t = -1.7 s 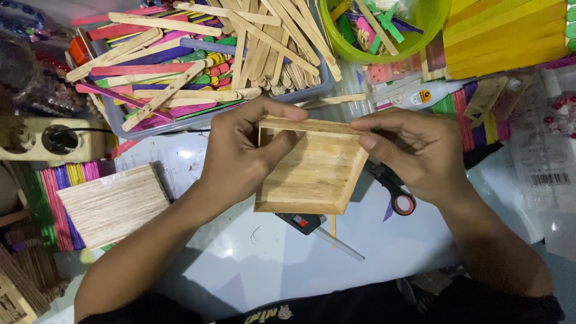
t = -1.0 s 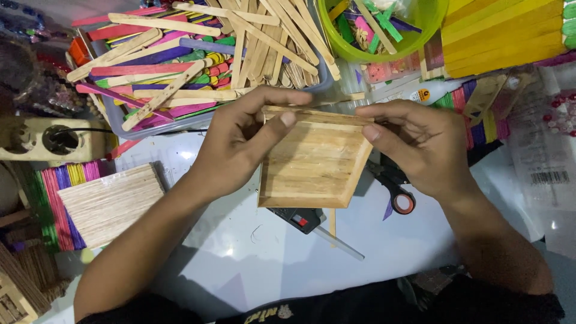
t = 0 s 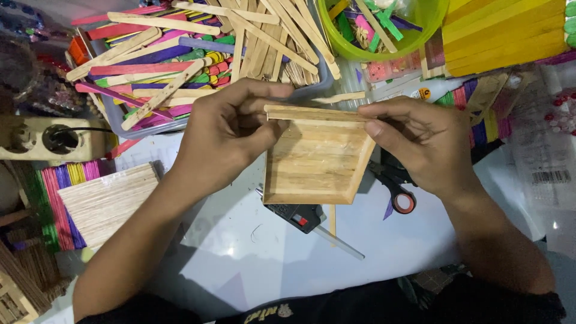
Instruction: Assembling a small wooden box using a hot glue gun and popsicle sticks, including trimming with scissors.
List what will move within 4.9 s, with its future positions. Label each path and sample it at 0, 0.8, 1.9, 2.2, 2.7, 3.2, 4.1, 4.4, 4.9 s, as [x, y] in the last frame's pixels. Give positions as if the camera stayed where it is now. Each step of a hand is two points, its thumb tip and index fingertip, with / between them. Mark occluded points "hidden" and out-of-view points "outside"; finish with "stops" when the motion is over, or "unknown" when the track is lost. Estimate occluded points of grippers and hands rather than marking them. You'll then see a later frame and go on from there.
shallow popsicle-stick box: [316, 156] [317, 158] [283, 141] [281, 137] [272, 127] [284, 150] [290, 160] stops
black hot glue gun: [296, 216] [296, 216] [296, 216] [296, 216] [347, 226] [341, 179] [320, 172] [320, 175] [325, 177]
left hand: [280, 123]/[292, 93] [285, 124]/[296, 111] [240, 97]/[243, 84] [236, 90]/[239, 81] [227, 85]/[218, 62] [250, 114]/[242, 81] [268, 130]/[266, 99] [270, 136]/[270, 106] [270, 134]/[273, 111]
right hand: [370, 125]/[365, 112] [370, 126]/[363, 115] [339, 196]/[345, 195] [337, 185]/[288, 187] [368, 211]/[338, 191] [363, 163]/[352, 137] [362, 153]/[349, 146] [366, 163]/[350, 148] [363, 163]/[354, 148]

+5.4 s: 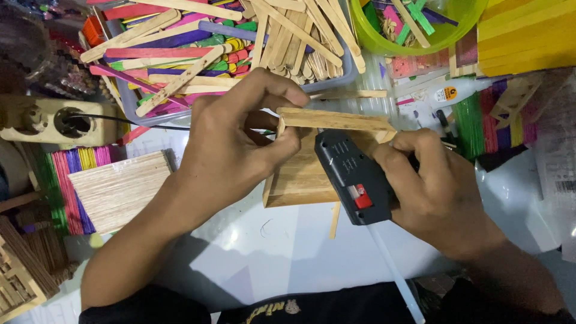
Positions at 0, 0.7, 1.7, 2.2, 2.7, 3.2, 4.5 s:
shallow popsicle-stick box: [313, 159] [313, 161] [316, 156] [316, 157] [316, 157] [315, 153] [290, 135]
black hot glue gun: [354, 176] [350, 175] [356, 172] [355, 172] [355, 172] [364, 168] [504, 190]
left hand: [292, 128]/[298, 104] [289, 126]/[295, 103] [281, 118]/[287, 93] [286, 119]/[292, 95] [285, 124]/[294, 98] [279, 118]/[286, 89] [239, 95]/[248, 67]
right hand: [383, 160]/[376, 145] [385, 161]/[376, 145] [382, 159]/[380, 145] [378, 157]/[377, 142] [377, 152]/[378, 143] [378, 153]/[387, 143] [472, 128]/[445, 177]

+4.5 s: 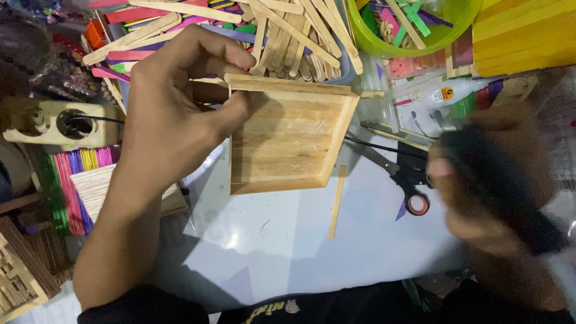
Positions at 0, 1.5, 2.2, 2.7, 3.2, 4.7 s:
shallow popsicle-stick box: [288, 135] [301, 154] [308, 149] [310, 149] [309, 156] [309, 157]
black hot glue gun: [498, 187] [403, 125] [426, 110] [370, 168] [343, 164] [338, 164]
left hand: [237, 95]/[246, 68] [292, 109]/[279, 66] [281, 108]/[295, 67] [289, 121]/[300, 75] [304, 132]/[317, 88] [301, 130]/[317, 91]
right hand: [466, 127]/[440, 175] [364, 151]/[361, 142] [382, 133]/[376, 125] [364, 177]/[386, 142] [370, 158]/[366, 137] [374, 148]/[356, 136]

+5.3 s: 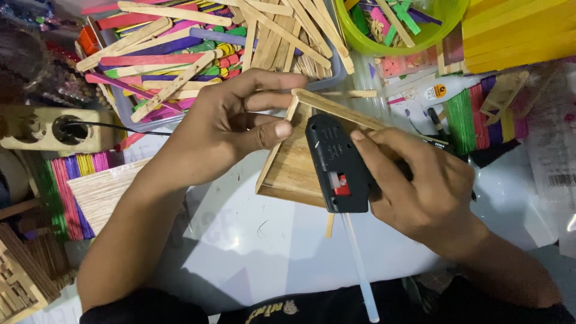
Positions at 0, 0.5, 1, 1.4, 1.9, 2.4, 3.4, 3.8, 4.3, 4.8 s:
shallow popsicle-stick box: [304, 153] [305, 152] [310, 149] [311, 144] [313, 141] [316, 143] [304, 120] [306, 120] [328, 140] [349, 180]
black hot glue gun: [338, 163] [339, 162] [345, 161] [351, 159] [352, 157] [354, 158] [400, 145] [473, 133] [465, 103] [444, 109]
left hand: [288, 128]/[301, 88] [287, 127]/[299, 86] [286, 125]/[297, 80] [279, 121]/[286, 77] [280, 117]/[285, 74] [283, 122]/[290, 79] [251, 95]/[254, 49] [251, 97]/[252, 51] [275, 120]/[277, 82] [309, 155]/[325, 132]
right hand: [388, 154]/[358, 135] [390, 156]/[360, 134] [388, 155]/[366, 133] [382, 153]/[373, 131] [391, 153]/[376, 130] [396, 150]/[381, 138] [391, 138]/[402, 119] [414, 131]/[412, 122] [400, 115]/[405, 123] [392, 129]/[394, 120]

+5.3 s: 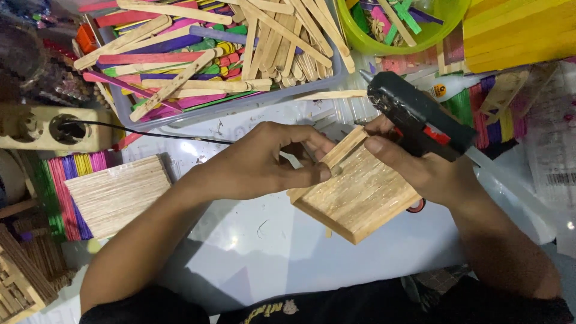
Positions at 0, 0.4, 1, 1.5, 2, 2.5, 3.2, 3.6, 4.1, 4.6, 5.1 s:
shallow popsicle-stick box: [357, 187] [348, 164] [344, 158] [345, 152] [342, 147] [337, 145] [325, 137] [323, 143] [320, 145] [318, 152] [319, 157]
black hot glue gun: [419, 117] [471, 113] [447, 125] [446, 123] [437, 129] [431, 127] [355, 147] [347, 150] [345, 152] [342, 156] [342, 160]
left hand: [327, 175]/[341, 157] [311, 157]/[317, 144] [299, 153]/[304, 130] [306, 145]/[310, 120] [311, 134]/[309, 106] [313, 131]/[311, 101] [306, 125]/[307, 77] [311, 131]/[313, 80] [310, 135]/[314, 79] [304, 139]/[314, 87] [305, 146]/[317, 90]
right hand: [371, 142]/[372, 135] [430, 132]/[422, 144] [398, 135]/[427, 112] [391, 127]/[402, 135] [388, 132]/[423, 119] [385, 130]/[425, 118] [384, 138]/[374, 120] [383, 149]/[367, 137] [389, 146]/[360, 140] [375, 143]/[357, 142] [371, 141]/[355, 145]

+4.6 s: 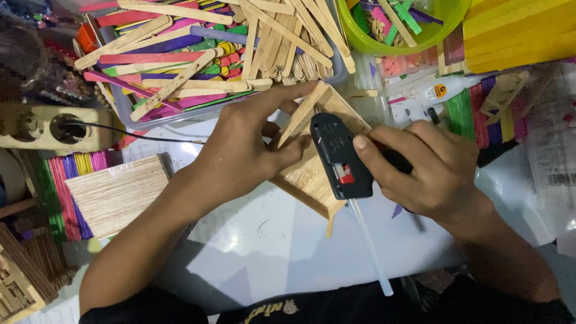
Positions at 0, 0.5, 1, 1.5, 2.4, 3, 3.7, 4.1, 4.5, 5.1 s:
shallow popsicle-stick box: [318, 151] [319, 157] [321, 156] [320, 157] [321, 155] [321, 157] [320, 158] [319, 158] [317, 153] [238, 85]
black hot glue gun: [342, 156] [342, 159] [349, 152] [343, 155] [349, 155] [347, 157] [340, 171] [349, 168] [359, 160] [386, 166]
left hand: [304, 139]/[315, 86] [305, 146]/[318, 90] [306, 145]/[315, 89] [302, 146]/[315, 89] [304, 146]/[314, 89] [304, 147]/[317, 89] [304, 147]/[319, 92] [308, 147]/[319, 89] [302, 143]/[314, 86] [205, 91]/outside
right hand: [375, 142]/[357, 142] [371, 141]/[355, 144] [390, 152]/[367, 138] [380, 145]/[357, 139] [390, 147]/[369, 140] [377, 154]/[368, 143] [375, 161]/[357, 155] [374, 152]/[377, 143] [396, 148]/[379, 140] [384, 171]/[399, 132]

